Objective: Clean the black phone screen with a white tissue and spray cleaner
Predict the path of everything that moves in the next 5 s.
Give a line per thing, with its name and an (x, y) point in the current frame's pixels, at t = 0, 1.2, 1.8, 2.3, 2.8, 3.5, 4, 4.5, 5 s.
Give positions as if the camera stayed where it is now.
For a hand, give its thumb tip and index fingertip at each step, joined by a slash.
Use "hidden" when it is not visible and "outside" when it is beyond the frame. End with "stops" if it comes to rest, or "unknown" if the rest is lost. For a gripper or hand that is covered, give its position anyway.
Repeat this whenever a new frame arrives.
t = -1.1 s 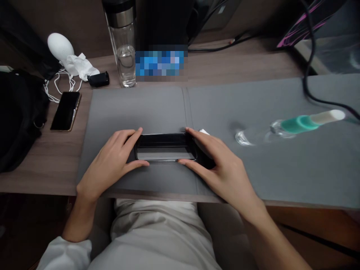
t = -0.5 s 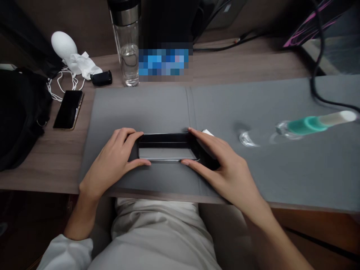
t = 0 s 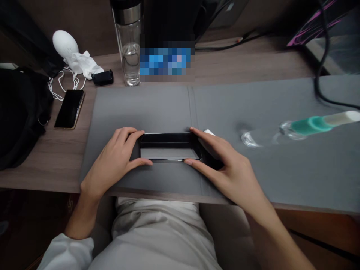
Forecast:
left hand: (152, 163)/(146, 134) (151, 160)/(146, 135) stops
right hand: (187, 159)/(193, 129) (189, 158)/(192, 130) (189, 159)/(193, 130) (188, 159)/(194, 129) (188, 157)/(194, 128) (188, 157)/(193, 127) (188, 157)/(190, 130) (188, 157)/(189, 130) (187, 159)/(186, 134)

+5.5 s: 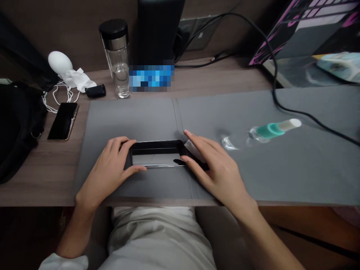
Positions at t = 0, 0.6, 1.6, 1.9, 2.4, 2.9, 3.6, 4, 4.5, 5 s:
folded white tissue: (194, 148) (194, 145) (177, 150) (176, 143) (178, 146) (177, 153) (174, 140) (175, 140) (177, 143) (179, 152)
right hand: (185, 157)/(187, 131) (196, 155)/(191, 146) (177, 171)/(172, 155) (173, 169)/(170, 147) (172, 176)/(172, 151) (176, 178)/(170, 156) (169, 169)/(169, 140) (168, 171)/(169, 141) (168, 174)/(169, 145) (166, 184)/(172, 156)

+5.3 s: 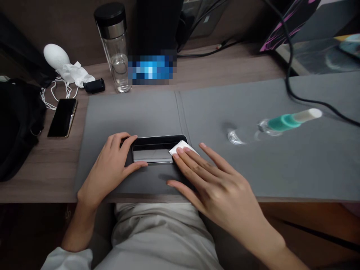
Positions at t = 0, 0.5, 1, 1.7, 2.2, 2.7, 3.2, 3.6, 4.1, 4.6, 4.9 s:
folded white tissue: (181, 150) (180, 149) (178, 144) (174, 140) (167, 151) (166, 148) (177, 146) (180, 145) (161, 143) (147, 140) (141, 141)
left hand: (146, 163)/(138, 138) (146, 163)/(139, 138) (146, 163)/(139, 138) (146, 164)/(139, 138) (147, 164)/(138, 139) (146, 163)/(139, 138) (147, 164)/(139, 139) (147, 164)/(138, 139) (148, 165)/(138, 139) (148, 165)/(136, 133) (147, 165)/(138, 129)
right hand: (171, 179)/(174, 155) (172, 175)/(172, 154) (174, 169)/(170, 148) (171, 170)/(166, 143) (168, 181)/(159, 155) (172, 169)/(158, 151) (185, 165)/(170, 149) (182, 166)/(172, 149) (160, 168)/(154, 149) (143, 169)/(140, 146) (135, 175)/(133, 146)

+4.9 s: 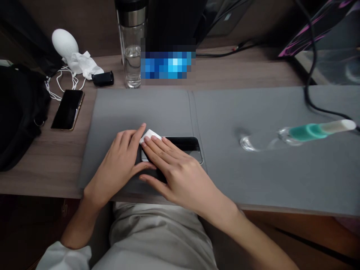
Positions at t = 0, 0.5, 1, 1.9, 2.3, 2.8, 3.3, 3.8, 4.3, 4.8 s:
folded white tissue: (151, 139) (148, 141) (148, 153) (182, 149) (182, 138) (158, 136) (150, 143) (163, 150) (189, 147) (189, 137)
left hand: (156, 164)/(149, 126) (150, 161)/(150, 126) (148, 163)/(152, 130) (156, 166)/(152, 130) (156, 166)/(151, 130) (156, 167)/(150, 130) (152, 162)/(152, 130) (156, 167)/(153, 133) (157, 164)/(149, 137) (155, 163)/(148, 141)
right hand: (143, 174)/(142, 144) (140, 181)/(135, 149) (146, 191)/(138, 161) (183, 175)/(175, 152) (177, 166)/(174, 140) (147, 173)/(150, 140) (139, 188)/(138, 151) (164, 175)/(158, 155) (189, 171)/(183, 150) (182, 162)/(180, 137)

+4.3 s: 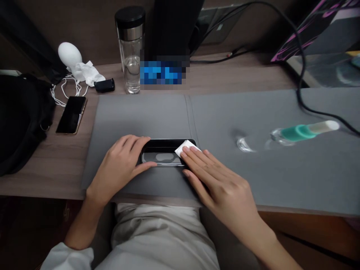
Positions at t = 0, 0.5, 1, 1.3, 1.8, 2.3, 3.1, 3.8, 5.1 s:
folded white tissue: (187, 149) (187, 139) (175, 138) (157, 140) (147, 145) (153, 155) (186, 143) (179, 136) (154, 152)
left hand: (157, 165)/(149, 140) (155, 164)/(148, 143) (140, 147)/(146, 136) (131, 146)/(143, 131) (134, 145)/(144, 132) (137, 145)/(144, 133) (144, 151)/(146, 139) (139, 149)/(147, 131) (127, 154)/(146, 133)
right hand: (188, 172)/(181, 151) (181, 163)/(179, 140) (163, 171)/(165, 139) (145, 178)/(147, 144) (137, 188)/(139, 151) (150, 188)/(147, 162) (182, 170)/(180, 144) (167, 168)/(170, 137) (146, 182)/(143, 157)

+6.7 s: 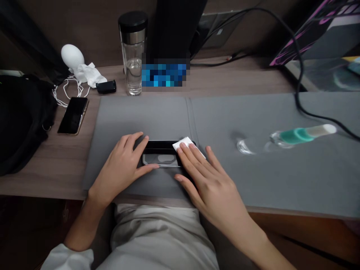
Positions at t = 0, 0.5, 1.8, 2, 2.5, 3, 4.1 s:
folded white tissue: (186, 146) (186, 138) (226, 142) stops
left hand: (157, 167)/(149, 139) (156, 165)/(148, 138) (155, 162)/(152, 146) (153, 162)/(153, 148) (149, 161)/(154, 148) stops
right hand: (177, 173)/(177, 147) (182, 162)/(178, 138) (192, 158)/(185, 140) (188, 160)/(182, 143) (184, 161)/(182, 141) stops

